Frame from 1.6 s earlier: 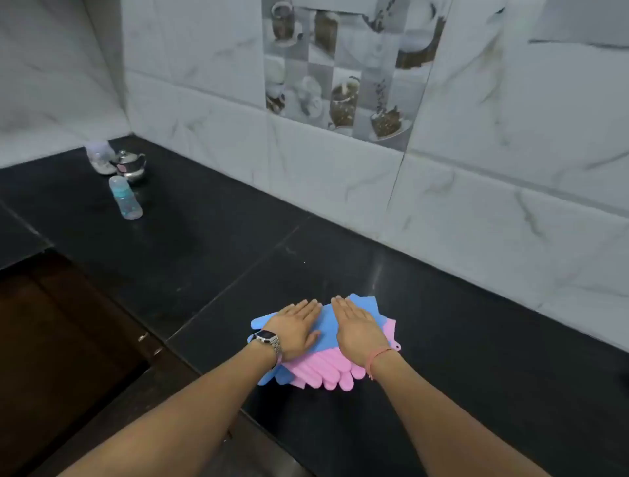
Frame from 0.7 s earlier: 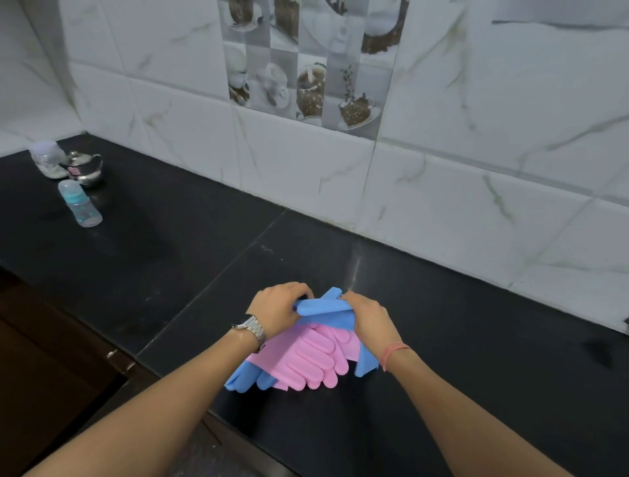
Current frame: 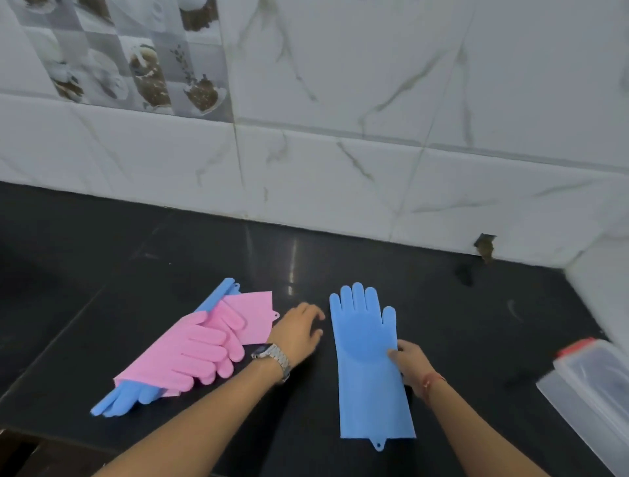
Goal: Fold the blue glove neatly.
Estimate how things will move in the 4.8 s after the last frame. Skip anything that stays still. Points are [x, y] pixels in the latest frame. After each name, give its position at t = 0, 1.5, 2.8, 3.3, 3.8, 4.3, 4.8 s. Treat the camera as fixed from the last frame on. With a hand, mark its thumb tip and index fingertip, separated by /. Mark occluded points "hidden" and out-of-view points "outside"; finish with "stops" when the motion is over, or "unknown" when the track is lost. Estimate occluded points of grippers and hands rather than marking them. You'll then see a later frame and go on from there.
blue silicone glove: [368, 366] [370, 348] stops
blue silicone glove: [130, 395] [130, 395] [130, 395] [130, 395] [130, 395] [138, 341] [165, 308]
pink silicone glove: [177, 354] [177, 354] [177, 354] [141, 338] [139, 342] [139, 355] [139, 355]
left hand: [321, 328]/[322, 316] [366, 353]/[361, 324] [209, 390]/[222, 344] [123, 333]/[120, 347] [107, 344]/[99, 343] [110, 347]/[119, 340] [144, 315]/[157, 305]
right hand: [393, 356]/[381, 356] [376, 353]/[390, 328] [272, 351]/[272, 321] [188, 357]/[178, 338] [175, 352]/[167, 351] [169, 303]/[164, 312] [185, 284]/[173, 280]

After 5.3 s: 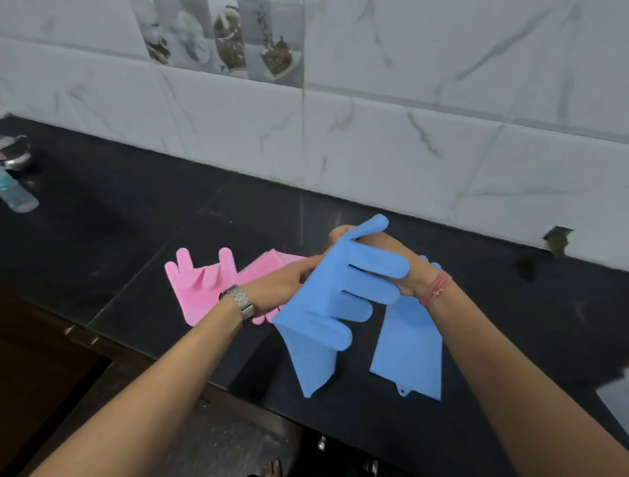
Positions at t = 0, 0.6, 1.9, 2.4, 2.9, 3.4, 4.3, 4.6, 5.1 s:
blue silicone glove: [324, 300] [428, 347] [430, 315] [422, 328] [423, 326] [426, 326] [428, 320] [427, 327] [433, 324]
left hand: [329, 295]/[348, 275] [424, 329]/[430, 313] [421, 291]/[424, 285] [401, 316]/[399, 320] [401, 320]/[392, 319] [400, 343]/[389, 332] [394, 345]/[402, 341] [397, 345]/[402, 348] [411, 320]/[407, 317]
right hand: [401, 244]/[395, 276] [468, 324]/[450, 319] [469, 280]/[462, 272] [445, 318]/[451, 302] [444, 322]/[458, 307] [435, 369]/[449, 367] [446, 388]/[431, 351] [434, 379]/[441, 355] [445, 343]/[445, 337]

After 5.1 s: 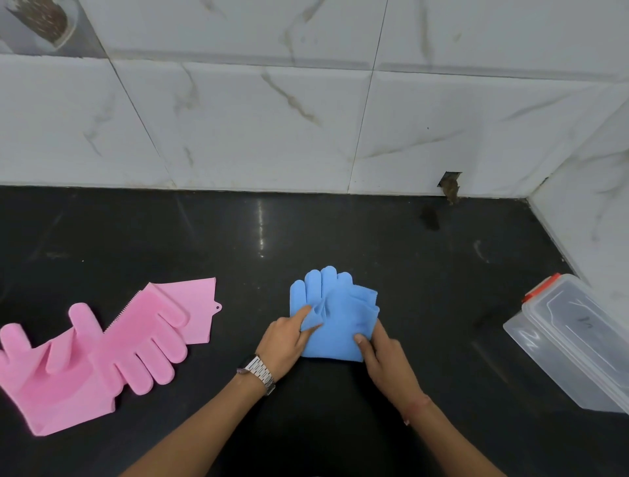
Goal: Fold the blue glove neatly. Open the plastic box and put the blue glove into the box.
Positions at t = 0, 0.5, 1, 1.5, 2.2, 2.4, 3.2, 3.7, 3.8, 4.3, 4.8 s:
blue silicone glove: [337, 320] [326, 299] [326, 293] [330, 286] [334, 290] [337, 300] [389, 323] [376, 315] stops
clear plastic box with red latches: [574, 350] [574, 350] [574, 350] [574, 350] [574, 350] [574, 350] [589, 352] [530, 344] [498, 339] [440, 329] [443, 337]
clear plastic lid: [584, 332] [584, 332] [584, 332] [584, 332] [584, 332] [584, 332] [596, 342] [530, 336] [496, 330] [441, 323] [442, 329]
left hand: [317, 320]/[314, 315] [308, 291]/[300, 291] [328, 295]/[333, 279] [325, 294]/[324, 270] [324, 294]/[323, 268] [322, 294]/[322, 268] [332, 301]/[344, 277] [360, 308]/[368, 287] [373, 309]/[380, 288] [404, 268]/[399, 266] [400, 265]/[394, 274]
right hand: [354, 334]/[355, 325] [351, 298]/[356, 283] [334, 293]/[333, 268] [333, 291]/[337, 266] [331, 289]/[335, 262] [331, 289]/[334, 262] [561, 359]/[583, 328] [492, 348]/[497, 331] [459, 343]/[461, 326] [482, 357]/[514, 341] [498, 376]/[495, 356]

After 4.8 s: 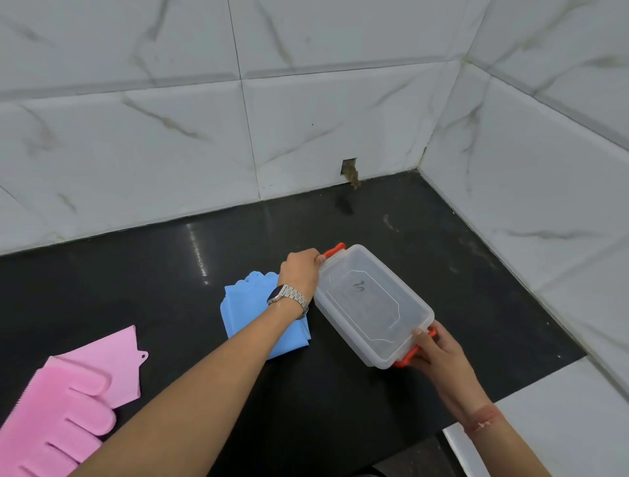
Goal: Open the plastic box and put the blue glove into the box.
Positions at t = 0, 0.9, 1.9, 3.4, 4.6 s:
blue silicone glove: [255, 310] [255, 310] [255, 310] [260, 338] [398, 281]
clear plastic box with red latches: [374, 310] [374, 312] [380, 303] [383, 296] [383, 296]
clear plastic lid: [374, 303] [375, 303] [250, 235] [212, 249] [212, 249]
left hand: [320, 256]/[318, 266] [391, 374]/[389, 339] [207, 233]/[213, 230] [265, 331]/[266, 332] [389, 297]/[375, 274]
right hand: [418, 329]/[412, 312] [410, 345]/[405, 335] [414, 340]/[409, 328] [287, 327]/[291, 320] [397, 282]/[388, 269]

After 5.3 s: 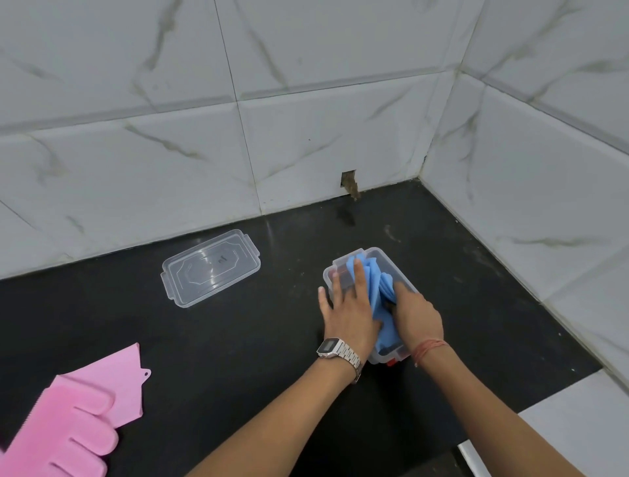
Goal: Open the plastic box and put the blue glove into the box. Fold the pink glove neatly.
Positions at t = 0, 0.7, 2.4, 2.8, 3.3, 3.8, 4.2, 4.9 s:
blue silicone glove: [379, 300] [355, 326] [364, 299] [357, 290] [325, 319] stops
pink silicone glove: [71, 418] [71, 418] [71, 418] [71, 418] [71, 418] [45, 439] [109, 428] [202, 406]
clear plastic box with red latches: [374, 305] [342, 319] [361, 306] [366, 298] [337, 312] stops
left hand: [378, 316]/[355, 257] [334, 305]/[343, 264] [387, 313]/[371, 280] [397, 320]/[388, 315] [127, 455]/[91, 403] [7, 474]/[12, 474] [61, 405]/[76, 403] [145, 423]/[163, 409]
right hand: [388, 297]/[394, 295] [379, 327]/[376, 310] [402, 321]/[400, 287] [400, 312]/[401, 276] [335, 314]/[336, 267] [194, 458]/[162, 413] outside/[145, 422] [219, 385]/[209, 377]

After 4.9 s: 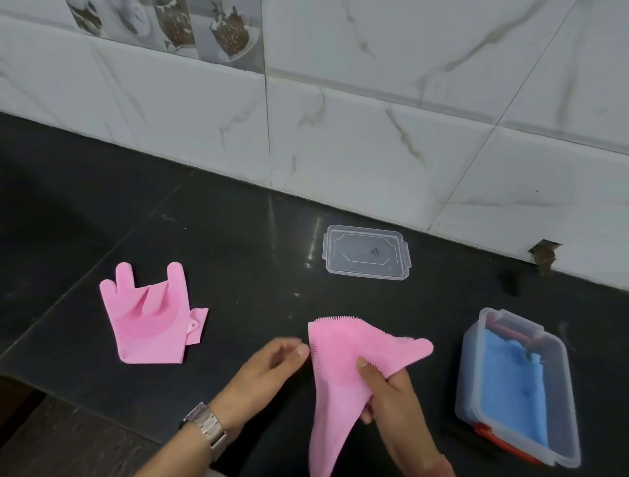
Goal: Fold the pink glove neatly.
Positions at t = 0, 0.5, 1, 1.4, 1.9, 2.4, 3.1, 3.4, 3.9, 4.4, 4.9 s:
pink silicone glove: [149, 320] [149, 320] [149, 320] [149, 320] [154, 307] [173, 304] [327, 341] [365, 346] [353, 353] [359, 351] [349, 348]
pink silicone glove: [344, 369] [373, 344] [356, 370] [353, 348] [303, 393] stops
left hand: [307, 349]/[310, 345] [330, 375]/[341, 350] [313, 413]/[306, 417] [319, 387]/[311, 392] [199, 345]/[180, 328] [196, 331]/[212, 320] [285, 312]/[299, 325] [283, 383]/[276, 371] [336, 352]/[339, 331] [347, 334]/[346, 312] [336, 315]/[338, 304]
right hand: [357, 361]/[351, 348] [393, 336]/[391, 312] [381, 372]/[394, 348] [379, 348]/[388, 322] [369, 370]/[382, 335] [321, 390]/[321, 355] [382, 336]/[350, 325] [384, 333]/[386, 306] [376, 326]/[389, 292] [387, 343]/[383, 313] [373, 343]/[378, 328]

